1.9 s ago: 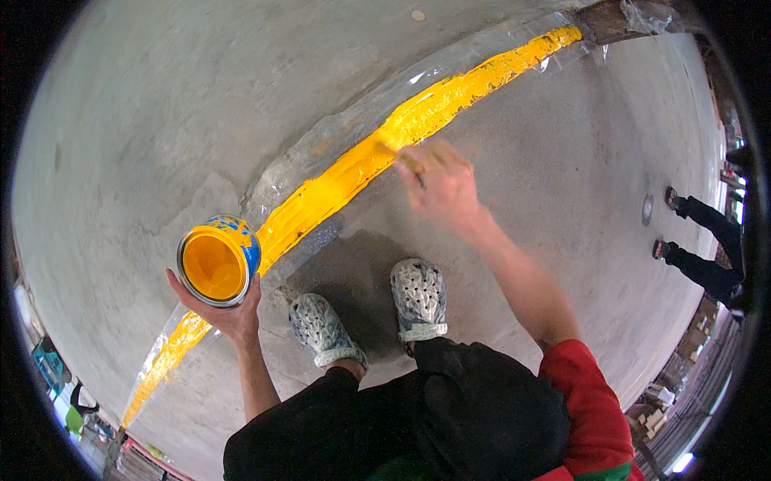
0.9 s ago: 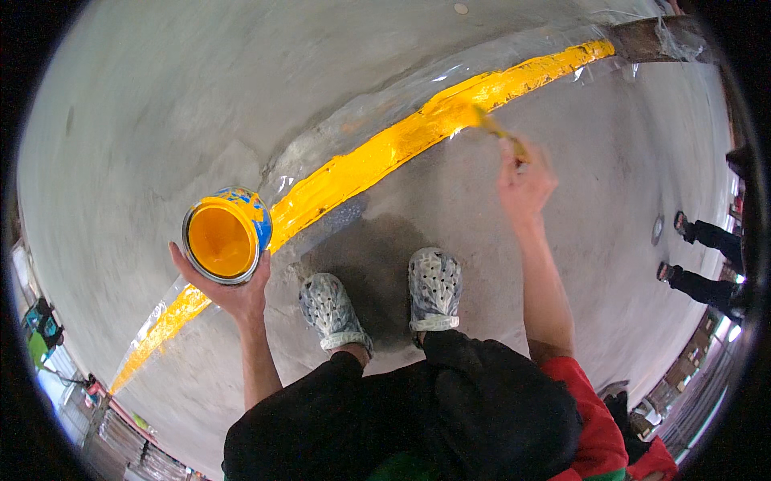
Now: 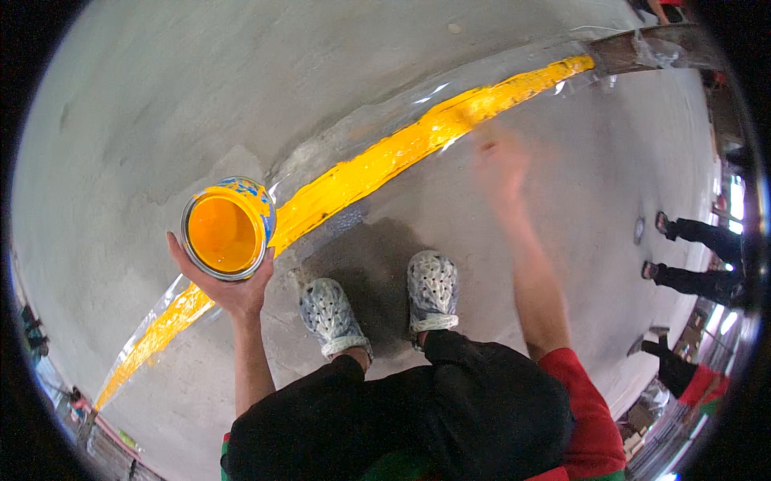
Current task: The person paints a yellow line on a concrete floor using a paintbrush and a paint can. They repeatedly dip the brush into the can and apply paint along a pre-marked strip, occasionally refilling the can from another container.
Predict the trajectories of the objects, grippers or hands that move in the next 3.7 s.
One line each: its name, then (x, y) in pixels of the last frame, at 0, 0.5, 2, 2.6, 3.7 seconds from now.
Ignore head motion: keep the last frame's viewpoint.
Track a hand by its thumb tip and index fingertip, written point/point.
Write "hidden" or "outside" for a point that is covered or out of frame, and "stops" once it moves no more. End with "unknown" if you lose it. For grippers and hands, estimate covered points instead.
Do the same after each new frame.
open can of yellow paint: (228, 228) (253, 173) (474, 77) (523, 98) (470, 83)
paintbrush with yellow-green handle: (479, 135) (519, 125) (528, 104) (563, 96) (523, 107)
left hand: (268, 248)/(170, 234) (294, 203)/(184, 169) (491, 119)/(439, 38) (514, 138)/(523, 68) (485, 120)/(440, 48)
right hand: (475, 142)/(478, 129) (529, 122)/(531, 115) (538, 109)/(538, 102) (571, 106)/(573, 88) (533, 110)/(533, 102)

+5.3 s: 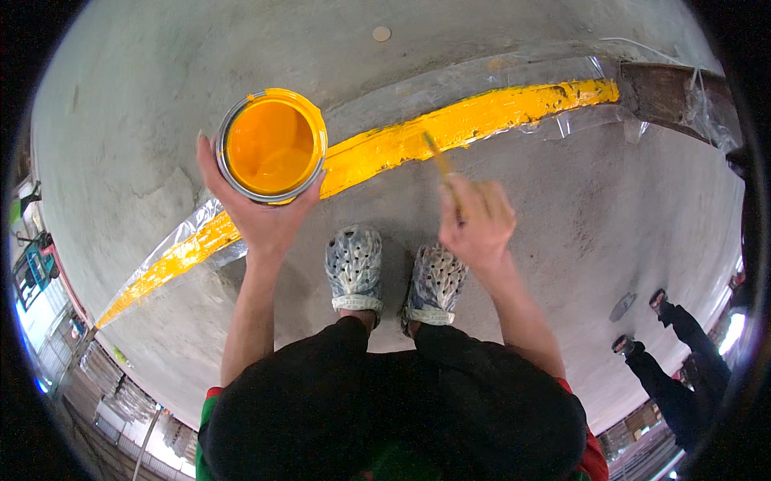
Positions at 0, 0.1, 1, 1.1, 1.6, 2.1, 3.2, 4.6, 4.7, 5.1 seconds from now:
open can of yellow paint: (272, 146) (273, 145) (266, 146) (271, 147) (269, 143) (267, 143) (277, 133) (491, 97) (499, 101) (544, 106)
paintbrush with yellow-green handle: (442, 165) (425, 175) (540, 133) (526, 135) (528, 153) (506, 168) (498, 153) (603, 115) (638, 116) (615, 125)
left hand: (318, 177)/(202, 140) (318, 176)/(203, 141) (312, 174)/(195, 140) (316, 174)/(200, 140) (309, 172)/(200, 138) (312, 173)/(200, 137) (317, 163)/(205, 123) (495, 152)/(455, 33) (502, 152)/(471, 34) (520, 148)/(543, 57)
right hand: (438, 195)/(440, 183) (425, 203)/(426, 190) (537, 138)/(540, 137) (524, 142)/(528, 140) (538, 170)/(547, 163) (520, 184)/(529, 175) (520, 160)/(527, 150) (611, 129)/(614, 123) (639, 122)/(642, 119) (617, 150)/(628, 133)

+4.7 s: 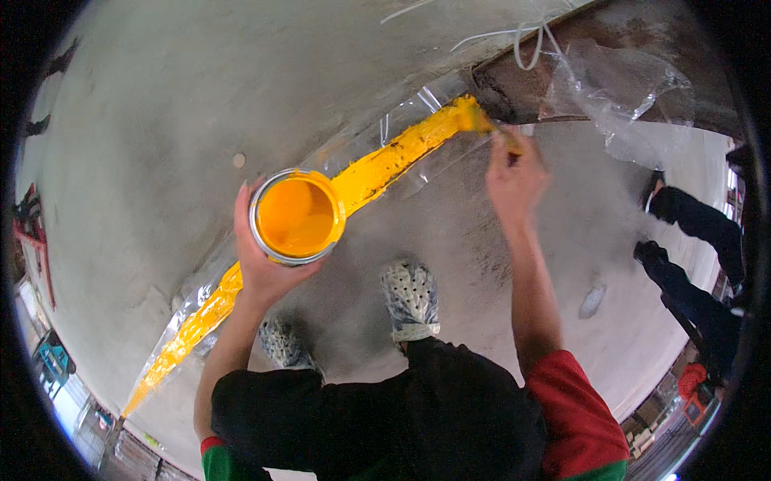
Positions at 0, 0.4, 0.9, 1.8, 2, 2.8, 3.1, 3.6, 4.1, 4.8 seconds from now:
open can of yellow paint: (296, 216) (347, 194) (339, 189) (257, 202) (258, 201) (251, 205) (255, 203) (256, 204) (251, 202) (244, 200)
paintbrush with yellow-green handle: (492, 130) (382, 204) (454, 168) (450, 157) (437, 174) (507, 123) (455, 147) (473, 135) (469, 143) (446, 143)
left hand: (325, 249)/(246, 181) (350, 234)/(314, 158) (348, 224)/(302, 154) (289, 230)/(206, 185) (289, 228)/(207, 184) (284, 230)/(199, 188) (286, 231)/(204, 187) (287, 231)/(205, 188) (282, 227)/(198, 188) (279, 225)/(190, 190)
right hand: (493, 138)/(499, 130) (395, 228)/(398, 206) (490, 171)/(492, 160) (454, 170)/(459, 158) (452, 181)/(457, 167) (506, 129)/(514, 122) (463, 155)/(467, 143) (472, 146)/(477, 133) (458, 162)/(463, 150) (442, 166)/(446, 153)

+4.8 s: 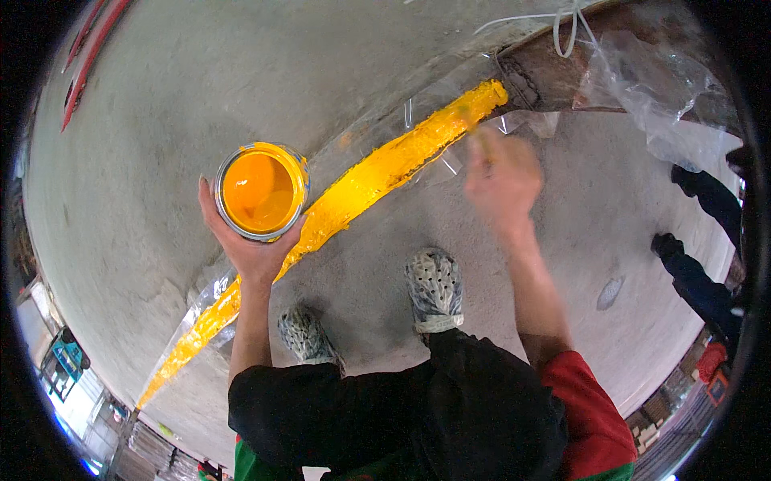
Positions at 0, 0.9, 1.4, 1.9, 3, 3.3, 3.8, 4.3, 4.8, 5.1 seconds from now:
open can of yellow paint: (261, 191) (258, 193) (259, 192) hidden (249, 218) (242, 225) (240, 233) (235, 240) (233, 245) (231, 248)
paintbrush with yellow-green handle: (475, 130) (395, 197) (502, 122) (497, 138) (403, 196) (434, 180) (438, 187) (426, 193) (419, 204) (464, 184)
right hand: (471, 154)/(475, 140) (409, 213)/(407, 198) (499, 137)/(505, 123) (495, 151)/(500, 143) (408, 219)/(406, 207) (437, 191)/(442, 179) (439, 199)/(444, 186) (427, 235)/(424, 221) (437, 221)/(436, 207) (478, 192)/(483, 182)

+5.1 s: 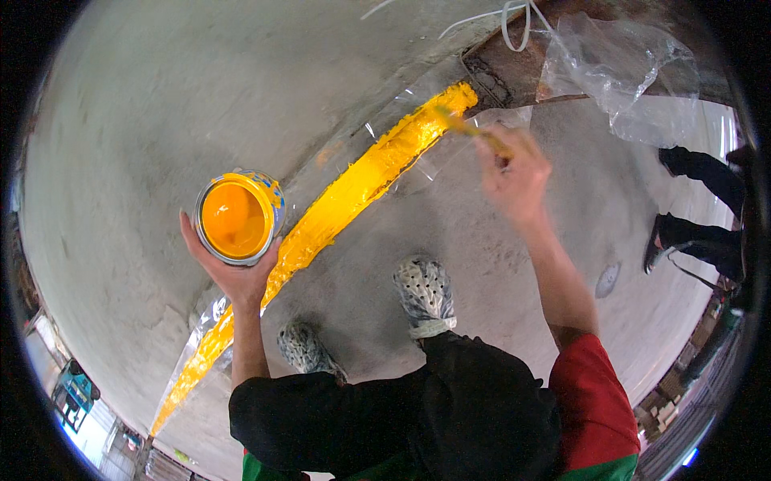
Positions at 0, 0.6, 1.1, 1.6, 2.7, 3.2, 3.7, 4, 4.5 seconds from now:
open can of yellow paint: (240, 216) (236, 229) (209, 241) hidden hidden hidden hidden hidden hidden
paintbrush with yellow-green handle: (471, 130) (456, 148) (429, 199) hidden hidden hidden hidden hidden hidden
left hand: (275, 238)/(182, 215) (273, 250)/(181, 227) (244, 262)/(155, 235) unknown
right hand: (485, 137)/(489, 125) (462, 158)/(465, 145) (452, 224)/(460, 205) unknown

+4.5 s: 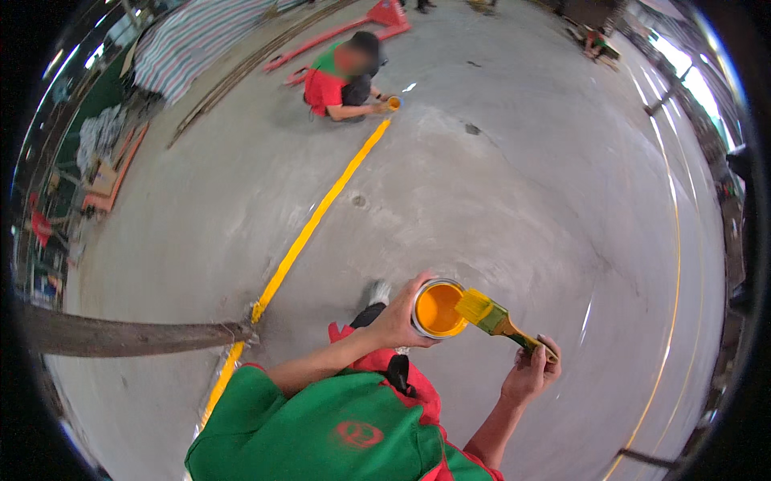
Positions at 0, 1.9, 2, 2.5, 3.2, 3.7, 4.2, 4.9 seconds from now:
open can of yellow paint: (440, 308) (480, 230) (481, 223) (493, 133) (553, 107) (550, 69) (561, 57) (575, 35)
paintbrush with yellow-green handle: (505, 326) (532, 269) (534, 261) (542, 134) (581, 121) (574, 74) (585, 60) (594, 43)
left hand: (438, 336)/(428, 268) (469, 257)/(474, 184) (470, 256)/(475, 181) (502, 160)/(476, 105) (552, 127)/(544, 83) (557, 86)/(537, 51) (568, 72)/(548, 40) (578, 45)/(567, 22)
right hand: (540, 346)/(540, 336) (559, 285)/(562, 279) (562, 284)/(565, 278) (569, 141)/(564, 139) (604, 128)/(602, 126) (592, 80)/(589, 79) (599, 66)/(597, 66) (607, 48)/(606, 48)

